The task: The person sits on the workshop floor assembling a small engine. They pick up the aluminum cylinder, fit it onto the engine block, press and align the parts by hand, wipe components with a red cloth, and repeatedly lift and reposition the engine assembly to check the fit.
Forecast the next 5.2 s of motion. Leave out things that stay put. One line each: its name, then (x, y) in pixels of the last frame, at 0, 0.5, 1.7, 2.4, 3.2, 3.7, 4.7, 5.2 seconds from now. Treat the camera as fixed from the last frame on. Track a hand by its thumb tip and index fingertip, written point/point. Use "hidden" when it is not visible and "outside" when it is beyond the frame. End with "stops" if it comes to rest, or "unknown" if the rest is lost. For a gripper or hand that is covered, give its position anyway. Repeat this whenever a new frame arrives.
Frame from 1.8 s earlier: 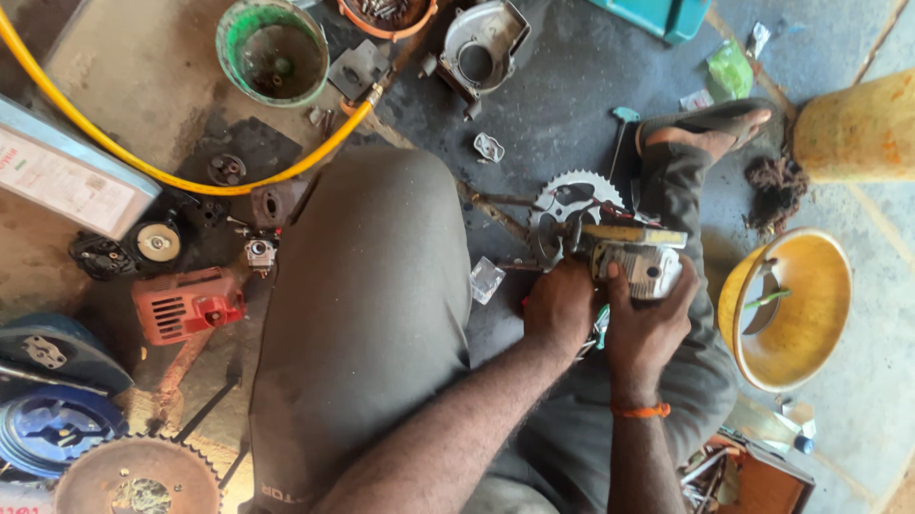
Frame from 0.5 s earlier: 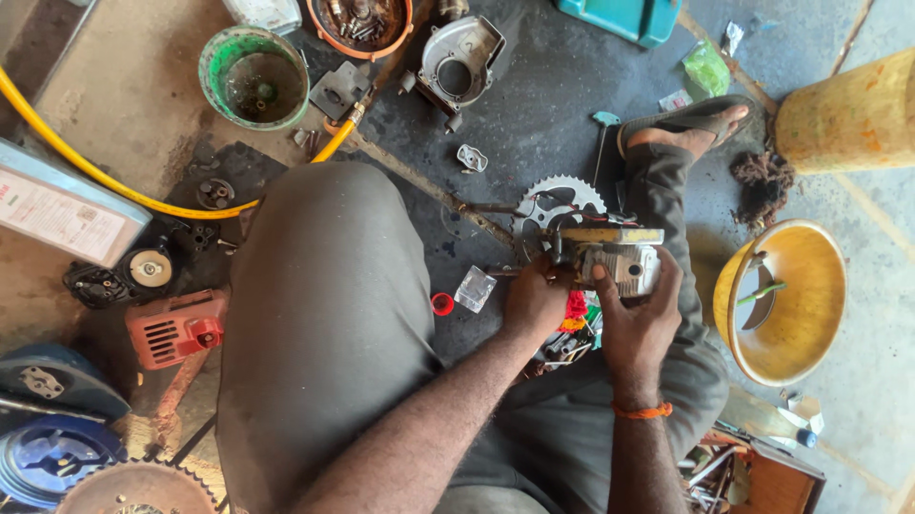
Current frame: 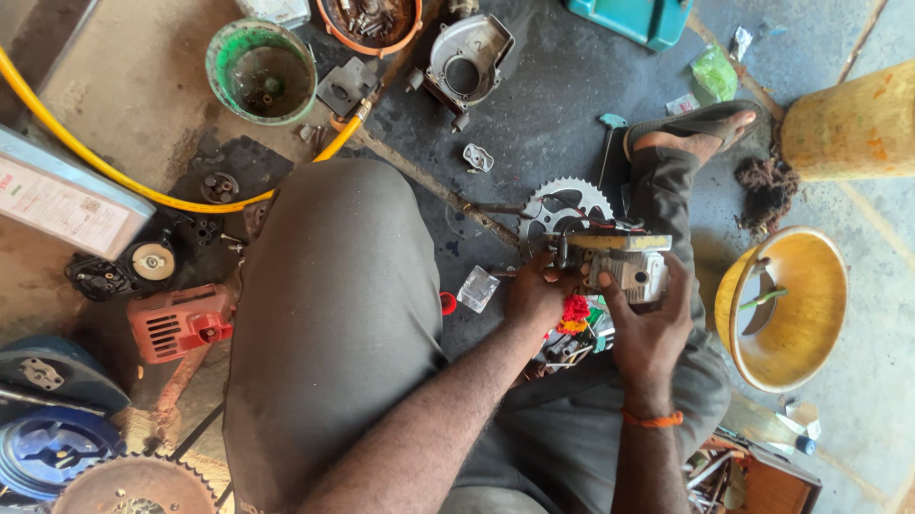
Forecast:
small engine assembly with aluminum cylinder: (609, 261) (609, 261) (610, 261) (609, 260) (607, 260) (639, 247) (753, 309) (758, 288)
left hand: (585, 269)/(573, 258) (583, 273)/(574, 264) (593, 264)/(581, 269) (596, 252)/(596, 260) (589, 256)/(591, 257) (617, 253)/(605, 234) (689, 303)/(699, 281) (688, 284)/(696, 259)
right hand: (602, 276)/(659, 253) (599, 277)/(659, 256) (600, 278)/(661, 256) (602, 274)/(663, 255) (599, 275)/(658, 253) (638, 264)/(682, 248) (823, 363)/(844, 307) (851, 325)/(826, 282)

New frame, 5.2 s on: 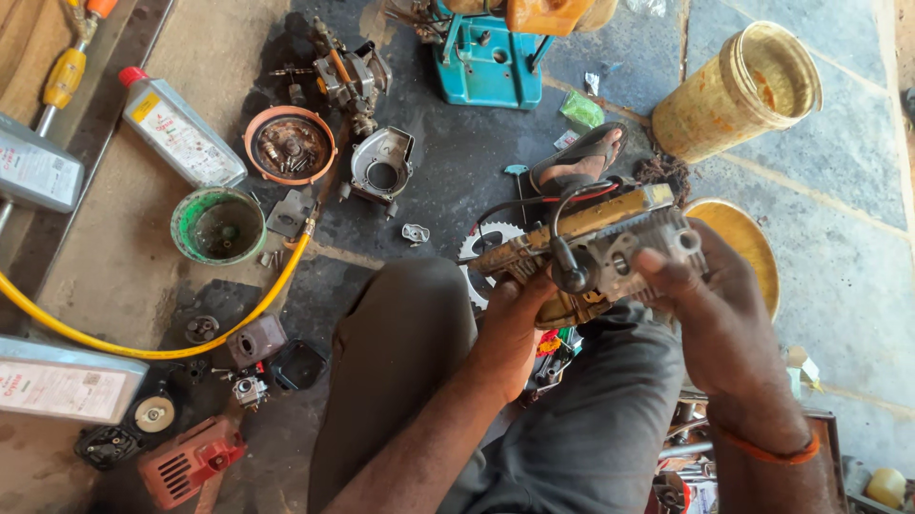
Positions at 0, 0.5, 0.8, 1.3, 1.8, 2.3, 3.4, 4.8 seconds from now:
small engine assembly with aluminum cylinder: (598, 254) (591, 249) (590, 249) (592, 246) (585, 241) (571, 239) (563, 239) (567, 232)
right hand: (645, 255)/(637, 234) (626, 257)/(637, 223) (624, 258)/(643, 222) (624, 259)/(652, 206) (619, 247)/(636, 205) (593, 250)/(616, 209) (593, 240)/(605, 200) (594, 245)/(618, 208)

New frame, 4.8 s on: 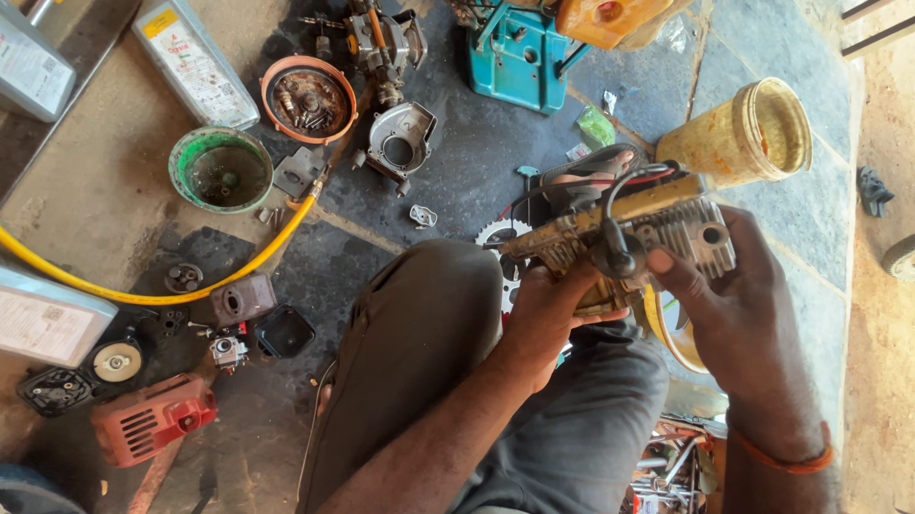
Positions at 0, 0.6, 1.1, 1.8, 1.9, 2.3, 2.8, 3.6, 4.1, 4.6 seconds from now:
left hand: (598, 258)/(613, 252) (593, 259)/(612, 258) (596, 256)/(607, 252) (556, 226)/(645, 273) (553, 226)/(649, 291) (554, 219)/(669, 307) (558, 240)/(581, 232) (607, 284)/(601, 276) (607, 275)/(578, 268) (607, 277)/(576, 273)
right hand: (657, 256)/(680, 225) (654, 256)/(676, 239) (658, 254)/(666, 233) (656, 245)/(706, 234) (652, 246)/(707, 250) (645, 217)/(709, 231) (705, 261)/(664, 203) (706, 266)/(663, 218) (697, 266)/(648, 228) (699, 273)/(656, 229)

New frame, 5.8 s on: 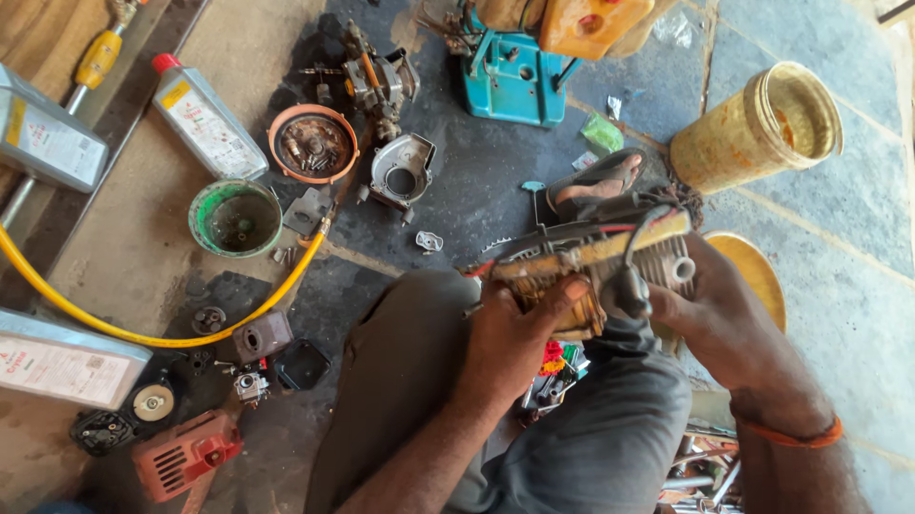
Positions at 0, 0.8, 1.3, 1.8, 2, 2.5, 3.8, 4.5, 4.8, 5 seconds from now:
small engine assembly with aluminum cylinder: (593, 271) (590, 272) (603, 289) (607, 324) (602, 333) (595, 343) (603, 341) (621, 339) (623, 306) (627, 317)
left hand: (577, 287)/(564, 273) (581, 285)/(582, 272) (553, 294)/(571, 280) (533, 324)/(583, 289) (529, 328)/(579, 310) (530, 356)/(552, 330) (567, 318)/(601, 319) (560, 296)/(602, 305) (565, 291)/(598, 283) (559, 290)/(594, 288)
right hand: (656, 291)/(630, 259) (642, 283)/(615, 240) (636, 384)/(674, 266) (631, 428)/(690, 273) (611, 401)/(666, 265) (641, 325)/(647, 302) (672, 350)/(667, 345) (618, 378)/(658, 322) (711, 394)/(752, 296) (650, 402)/(740, 316)

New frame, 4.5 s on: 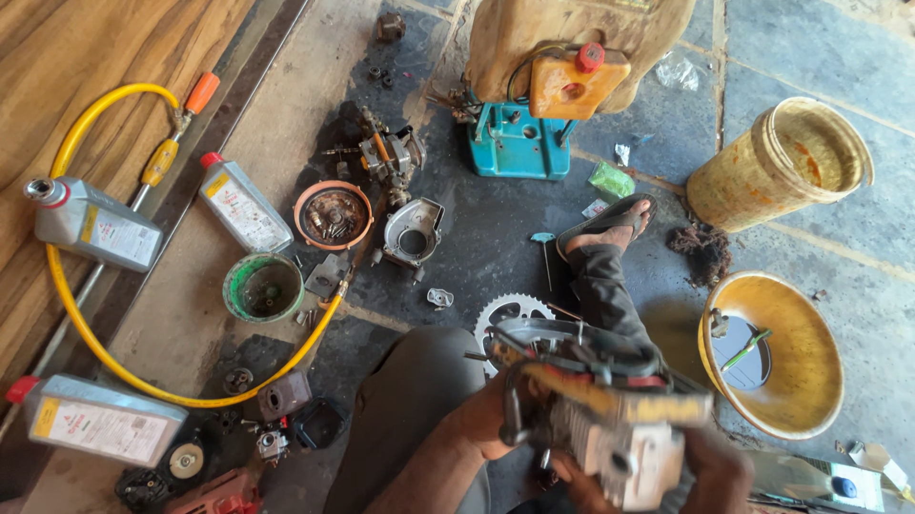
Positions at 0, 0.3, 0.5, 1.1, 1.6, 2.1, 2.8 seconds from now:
small engine assembly with aluminum cylinder: (600, 404) (588, 372) (595, 383) (568, 413) (565, 422) (630, 363) (537, 351)
left hand: (538, 360)/(582, 367) (541, 355)/(578, 345) (536, 354)/(574, 350) (498, 361)/(545, 354) (529, 368)/(566, 364) (569, 348)/(585, 345) (517, 351)/(519, 355)
right hand: (594, 446)/(641, 385) (655, 471)/(702, 365) (611, 476)/(688, 386) (573, 513)/(695, 406) (668, 480)/(679, 451) (619, 428)/(727, 330) (527, 377)/(583, 331)

